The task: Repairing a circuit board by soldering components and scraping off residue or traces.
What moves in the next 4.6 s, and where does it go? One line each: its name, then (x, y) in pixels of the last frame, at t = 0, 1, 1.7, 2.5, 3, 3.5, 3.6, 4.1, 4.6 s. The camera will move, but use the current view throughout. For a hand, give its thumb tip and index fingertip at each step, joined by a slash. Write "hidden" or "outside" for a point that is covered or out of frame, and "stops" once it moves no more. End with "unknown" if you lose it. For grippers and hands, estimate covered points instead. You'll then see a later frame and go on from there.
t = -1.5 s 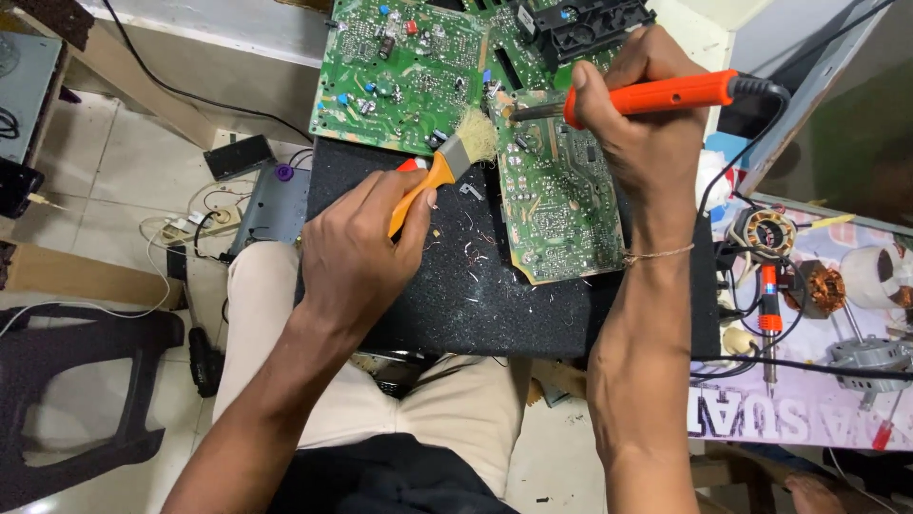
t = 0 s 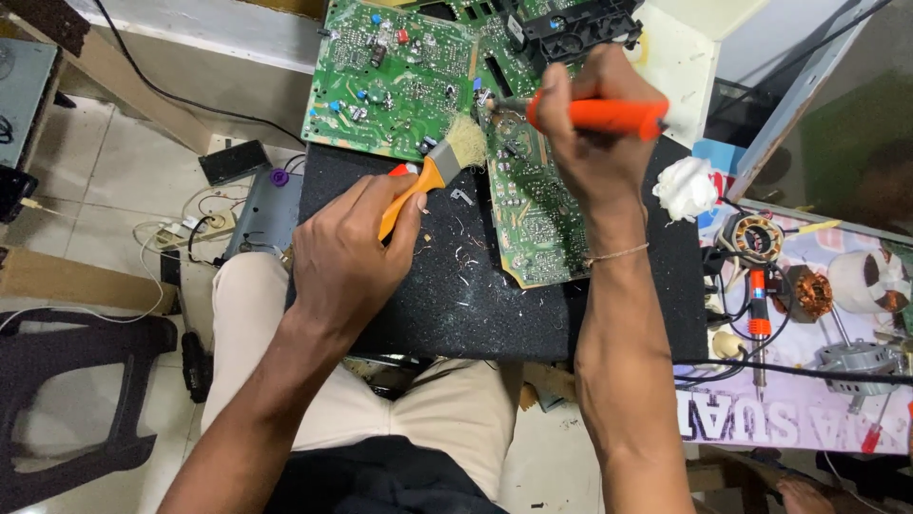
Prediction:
orange-handled soldering iron: (582, 114) (624, 100) stops
right hand: (551, 72)/(575, 113) (604, 52)/(622, 98) (607, 45)/(623, 96) (610, 49)/(628, 99) (615, 45)/(633, 97) (606, 46)/(619, 95) stops

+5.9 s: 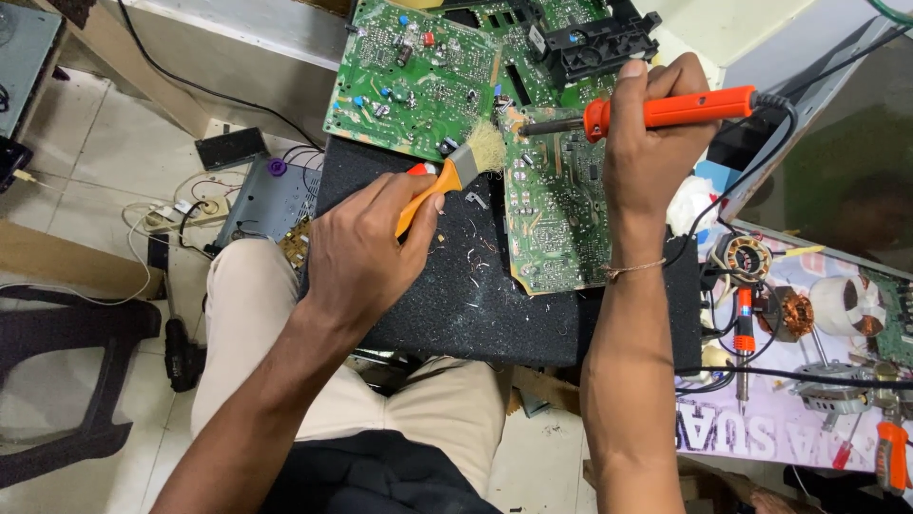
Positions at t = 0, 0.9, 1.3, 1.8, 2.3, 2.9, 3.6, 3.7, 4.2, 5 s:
orange-handled soldering iron: (642, 113) (641, 114) (645, 108) (647, 103) (647, 102) (621, 124) (635, 120) (635, 121) (636, 118) (654, 113)
paintbrush with orange handle: (449, 174) (450, 174) (450, 174) (449, 175) (451, 175) (452, 173) (451, 174) (451, 174) (451, 174) (468, 161)
left hand: (431, 197)/(429, 186) (431, 197)/(428, 187) (431, 198)/(429, 185) (434, 198)/(428, 188) (432, 199)/(430, 187) (431, 197)/(430, 189) (431, 197)/(428, 187) (431, 197)/(428, 187) (432, 196)/(428, 187) (447, 185)/(443, 168)
right hand: (633, 62)/(645, 112) (633, 63)/(644, 113) (641, 56)/(650, 110) (646, 56)/(654, 114) (648, 62)/(655, 113) (596, 83)/(619, 116) (619, 72)/(637, 118) (618, 72)/(639, 119) (621, 67)/(638, 117) (649, 61)/(655, 110)

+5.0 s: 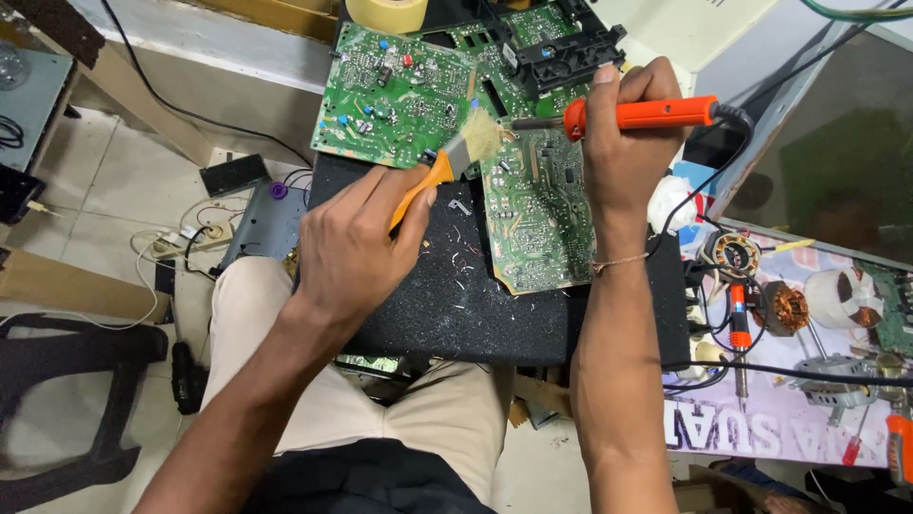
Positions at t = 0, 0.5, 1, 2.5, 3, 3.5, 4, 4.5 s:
orange-handled soldering iron: (616, 116) (635, 115) (638, 115) (619, 112) (622, 114) (617, 116) (620, 111) (615, 122)
paintbrush with orange handle: (444, 167) (468, 155) (475, 141) (460, 122) (454, 122) stops
left hand: (425, 190)/(422, 175) (453, 172)/(444, 171) (465, 155)/(451, 156) (444, 146)/(440, 132) stops
right hand: (606, 68)/(617, 112) (633, 65)/(638, 112) (636, 67)/(643, 112) (608, 70)/(622, 114) (614, 70)/(630, 114) (603, 73)/(624, 113) (607, 71)/(625, 112) (585, 86)/(618, 118)

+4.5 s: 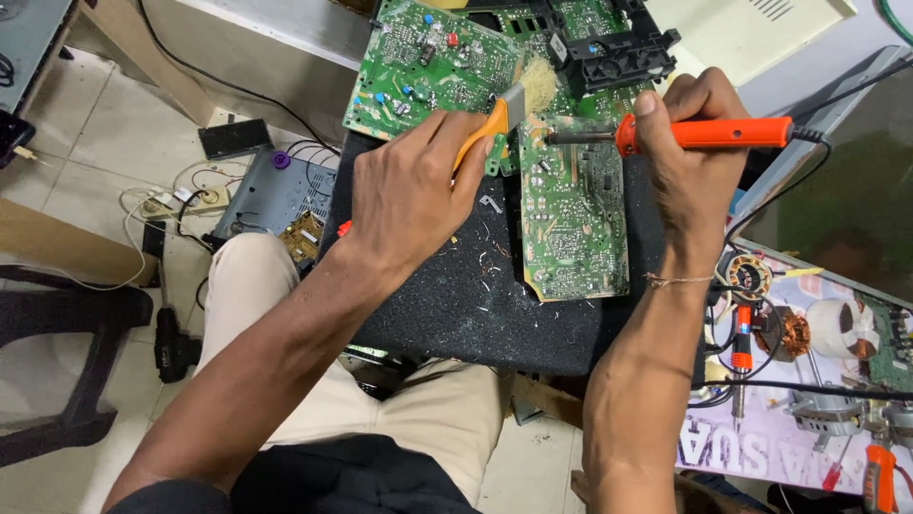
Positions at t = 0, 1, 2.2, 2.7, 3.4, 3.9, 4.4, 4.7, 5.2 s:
orange-handled soldering iron: (672, 134) (676, 111) (676, 109) (678, 115) stops
right hand: (647, 92)/(675, 130) (675, 68)/(685, 121) (671, 66)/(680, 111) (665, 70)/(681, 114) (665, 75)/(680, 118) (660, 71)/(679, 117) (668, 69)/(685, 121) stops

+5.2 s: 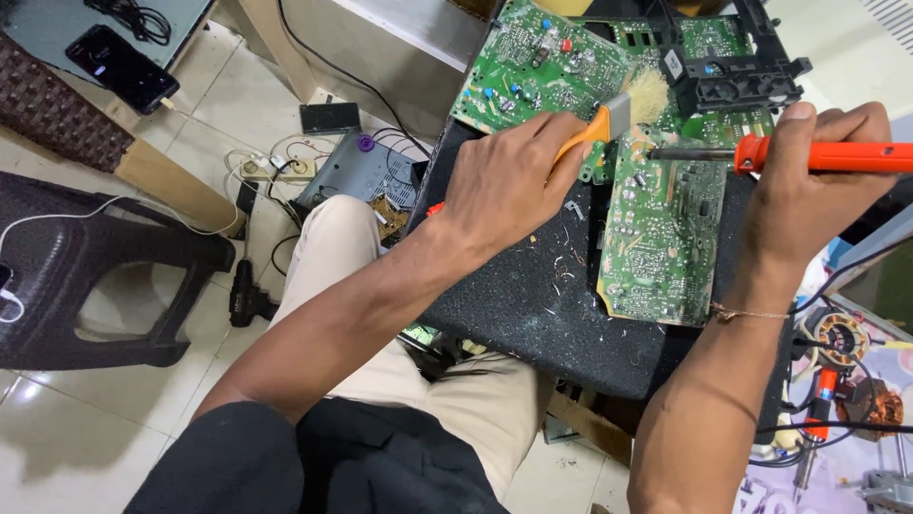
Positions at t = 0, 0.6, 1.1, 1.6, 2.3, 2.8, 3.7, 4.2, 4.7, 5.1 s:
right hand: (803, 101)/(812, 154) (796, 101)/(809, 151) (797, 101)/(809, 153) (793, 105)/(809, 154) (812, 106)/(818, 158) (808, 104)/(814, 157) (786, 102)/(810, 152) (784, 108)/(809, 141) (781, 133)/(793, 149) (777, 136)/(791, 136)

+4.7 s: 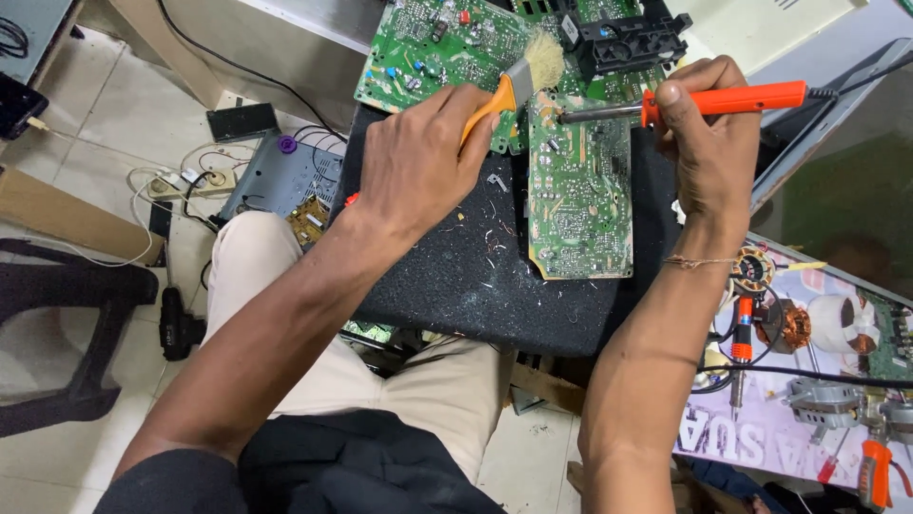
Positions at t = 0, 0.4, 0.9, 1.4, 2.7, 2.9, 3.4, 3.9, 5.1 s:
paintbrush with orange handle: (506, 94) (505, 93) (505, 93) (505, 93) (504, 94) (503, 93) (505, 92) (505, 93) (504, 114)
left hand: (491, 115)/(480, 110) (490, 114)/(480, 111) (488, 114)/(474, 115) (489, 113)/(473, 116) (488, 113)/(473, 114) (487, 113)/(472, 115) (489, 111)/(474, 112) (490, 112)/(473, 116) (534, 149)/(514, 124)
right hand: (665, 83)/(679, 97) (664, 87)/(677, 86) (676, 82)/(687, 85) (698, 74)/(701, 80) (676, 73)/(689, 86) (674, 74)/(691, 86) (684, 65)/(689, 85) (674, 75)/(682, 81) (680, 89)/(684, 81)

